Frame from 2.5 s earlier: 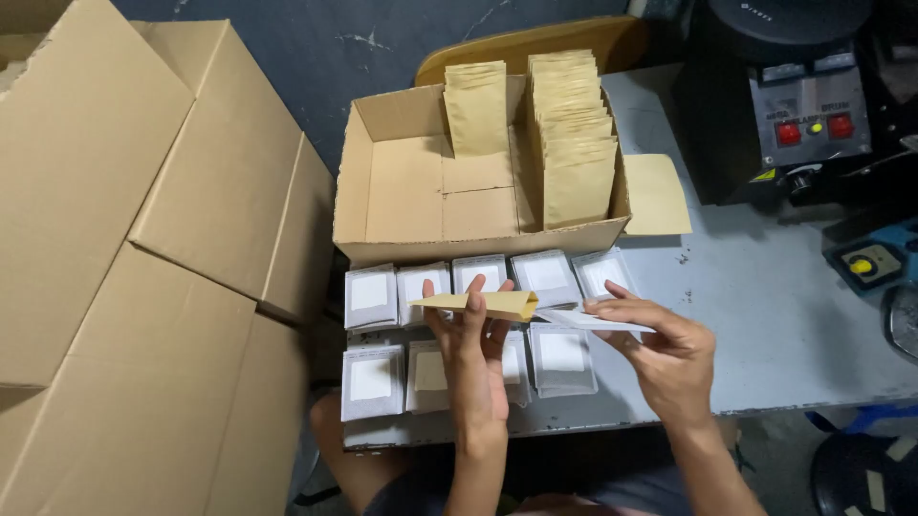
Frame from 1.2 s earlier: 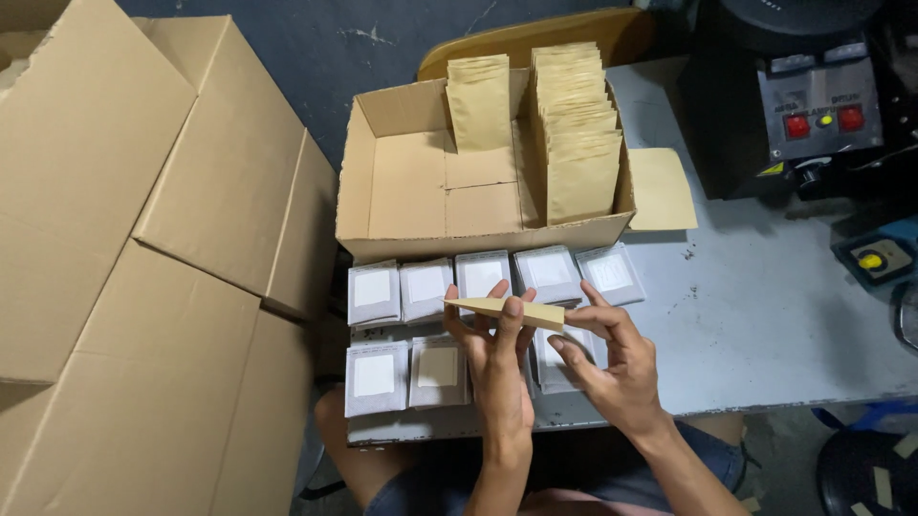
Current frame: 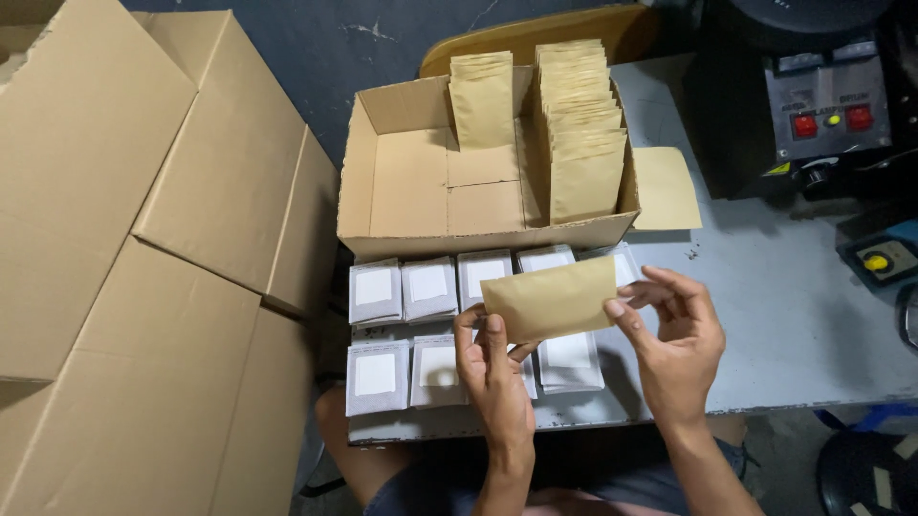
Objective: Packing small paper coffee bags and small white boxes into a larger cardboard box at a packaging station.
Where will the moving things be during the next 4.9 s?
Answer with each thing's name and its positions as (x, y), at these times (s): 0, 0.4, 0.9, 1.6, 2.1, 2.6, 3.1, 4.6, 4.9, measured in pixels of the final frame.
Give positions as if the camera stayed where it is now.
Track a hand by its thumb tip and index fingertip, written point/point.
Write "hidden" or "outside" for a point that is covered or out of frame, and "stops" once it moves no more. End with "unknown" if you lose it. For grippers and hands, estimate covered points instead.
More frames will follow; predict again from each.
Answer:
kraft paper pouch: (551, 300) (563, 328) (568, 343) (585, 315) (537, 305) (563, 322) (591, 288) (483, 126) (481, 127)
left hand: (492, 319)/(495, 309) (493, 328)/(511, 336) (503, 322)/(510, 328) (535, 334)/(540, 314) (498, 320)/(501, 368) (531, 337)/(522, 382) (565, 349)/(536, 374) (446, 120)/(447, 112) (445, 123)/(442, 107)
right hand: (611, 303)/(646, 270) (629, 302)/(610, 338) (631, 315)/(602, 338) (635, 300)/(627, 328) (592, 333)/(602, 365) (603, 338)/(587, 318) (611, 292)/(615, 301) (500, 110)/(494, 94) (493, 105)/(491, 97)

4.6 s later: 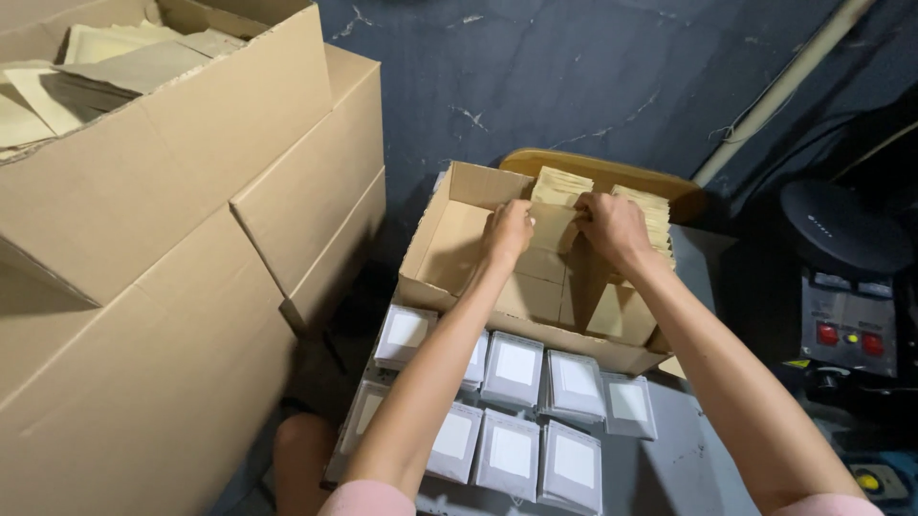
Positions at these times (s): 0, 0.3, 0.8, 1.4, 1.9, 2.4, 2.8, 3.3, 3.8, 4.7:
kraft paper pouch: (671, 367) (671, 367) (671, 367) (671, 367) (671, 367) (708, 336) (722, 341) (730, 383) (614, 417) (586, 434)
left hand: (531, 214)/(533, 208) (530, 217)/(530, 203) (532, 214)/(528, 195) (525, 212)/(523, 183) (556, 240)/(545, 198) (596, 308)/(590, 274) (603, 354)/(594, 322) (639, 431)/(619, 384) (581, 429)/(577, 428) (553, 426)/(532, 443)
right hand: (579, 224)/(578, 209) (576, 218)/(575, 211) (575, 215)/(580, 205) (611, 203)/(611, 182) (743, 285)/(749, 281) (709, 361)/(739, 359) (730, 364)/(759, 358) (714, 418)/(721, 408) (662, 431)/(651, 431) (642, 469)/(643, 440)

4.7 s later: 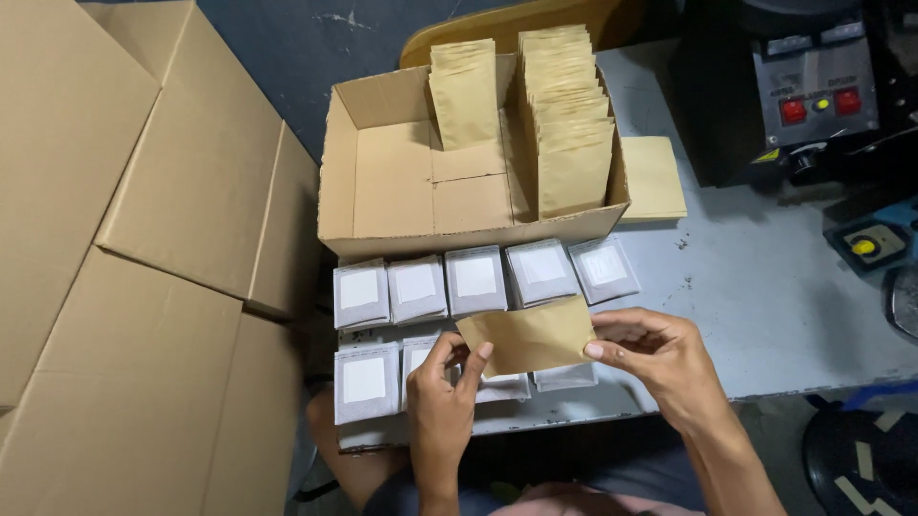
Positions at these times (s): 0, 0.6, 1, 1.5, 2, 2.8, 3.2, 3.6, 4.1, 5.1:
kraft paper pouch: (528, 337) (546, 350) (544, 348) (552, 365) (557, 364) (553, 362) (547, 356) (559, 337) (501, 344) (448, 341)
left hand: (488, 345)/(475, 368) (502, 363)/(487, 370) (494, 364)/(477, 369) (495, 376)/(487, 374) (493, 369)/(491, 371) (480, 361)/(493, 357) (477, 353)/(487, 350) (488, 356)/(487, 347) (520, 370)/(445, 301) (455, 353)/(396, 317)
right hand: (589, 352)/(587, 320) (592, 350)/(592, 350) (597, 359)/(591, 355) (609, 349)/(594, 375) (617, 360)/(585, 349) (606, 352)/(569, 347) (607, 350)/(567, 343) (615, 363)/(589, 322) (534, 424)/(519, 371) (595, 299)/(641, 248)

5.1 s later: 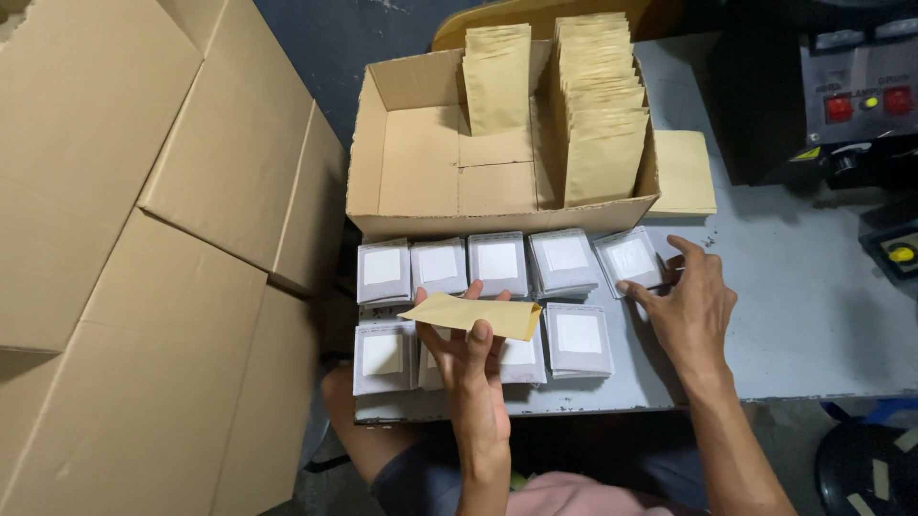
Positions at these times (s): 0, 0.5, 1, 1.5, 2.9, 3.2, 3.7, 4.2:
kraft paper pouch: (473, 315) (482, 312) (497, 307) (497, 307) (554, 301) (536, 304) (538, 310) (560, 336)
white drip coffee sachet: (631, 261) (643, 261) (625, 309) (593, 318) hidden hidden hidden hidden
left hand: (483, 324)/(423, 290) (488, 320)/(438, 287) (496, 309)/(453, 280) (501, 311)/(454, 284) (487, 315)/(491, 312) (473, 323)/(477, 320) (477, 334)/(478, 329) (496, 332)/(511, 344)
right hand: (620, 287)/(671, 239) (638, 279)/(672, 243) (633, 324)/(647, 315) (599, 334)/(605, 324) (615, 322)/(622, 283) (612, 331)/(631, 277) (650, 300)/(611, 286) (621, 300)/(621, 333)

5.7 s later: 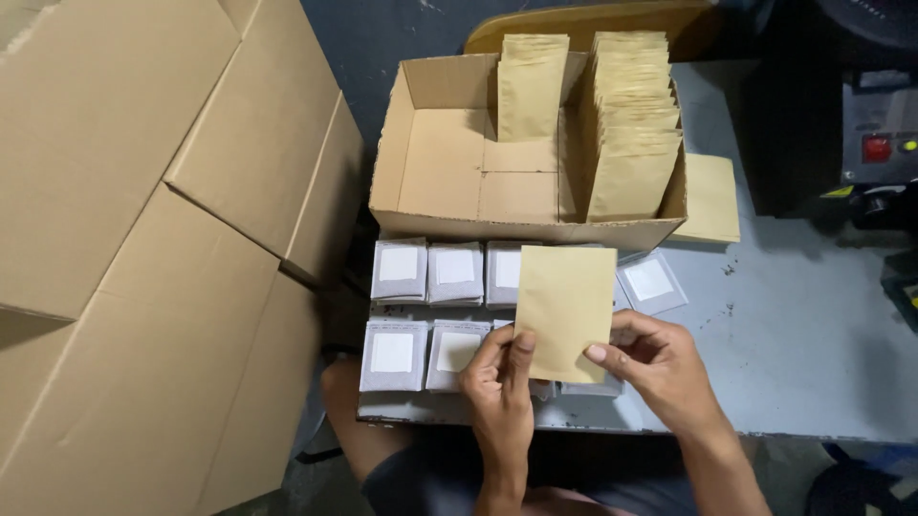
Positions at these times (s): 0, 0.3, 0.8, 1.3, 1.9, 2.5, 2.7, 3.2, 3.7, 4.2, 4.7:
kraft paper pouch: (565, 312) (545, 327) (537, 279) (536, 242) (558, 210) (596, 100) (538, 101) (521, 111) (520, 113) (520, 106) (519, 100)
left hand: (527, 338)/(538, 340) (507, 320)/(500, 309) (486, 276)/(482, 263) (491, 255)/(480, 218) (543, 303)/(511, 259) (455, 200)/(438, 167) (470, 137)/(453, 89) (485, 106)/(487, 99) (487, 105)/(488, 100) stops
right hand: (587, 350)/(583, 334) (572, 369)/(570, 346) (564, 336)/(562, 294) (563, 226)/(562, 208) (589, 207)/(606, 191) (607, 112)/(648, 117) (558, 102)/(593, 102) (548, 105)/(550, 81) (556, 98)/(550, 87) (554, 74)/(553, 66) (611, 30)/(591, 28)

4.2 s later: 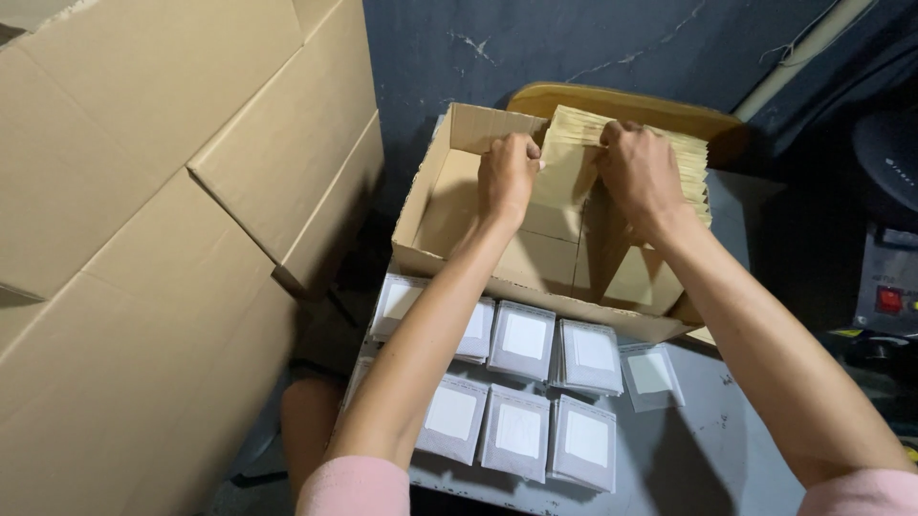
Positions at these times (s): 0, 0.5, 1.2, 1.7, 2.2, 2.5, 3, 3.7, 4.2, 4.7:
kraft paper pouch: (565, 175) (570, 171) (587, 180) stops
kraft paper pouch: (701, 335) (701, 335) (701, 335) (776, 317) (791, 320) (904, 336) (647, 409) (626, 450) (609, 457) (598, 459)
left hand: (540, 167)/(539, 161) (545, 171)/(541, 158) (563, 375)/(557, 318) (582, 446)/(573, 391) (602, 480)/(592, 427) (603, 495)/(596, 443) (592, 449)/(573, 419) (549, 451)/(531, 446) (537, 446)/(520, 448) (531, 447)/(511, 449)
right hand: (608, 154)/(608, 147) (681, 133)/(663, 127) (775, 317)/(785, 321) (752, 331)/(766, 346) (773, 337)/(776, 347) (844, 352)/(842, 359) (614, 473)/(650, 432) (681, 447)/(662, 432) (646, 481)/(669, 475) (633, 480)/(645, 453)

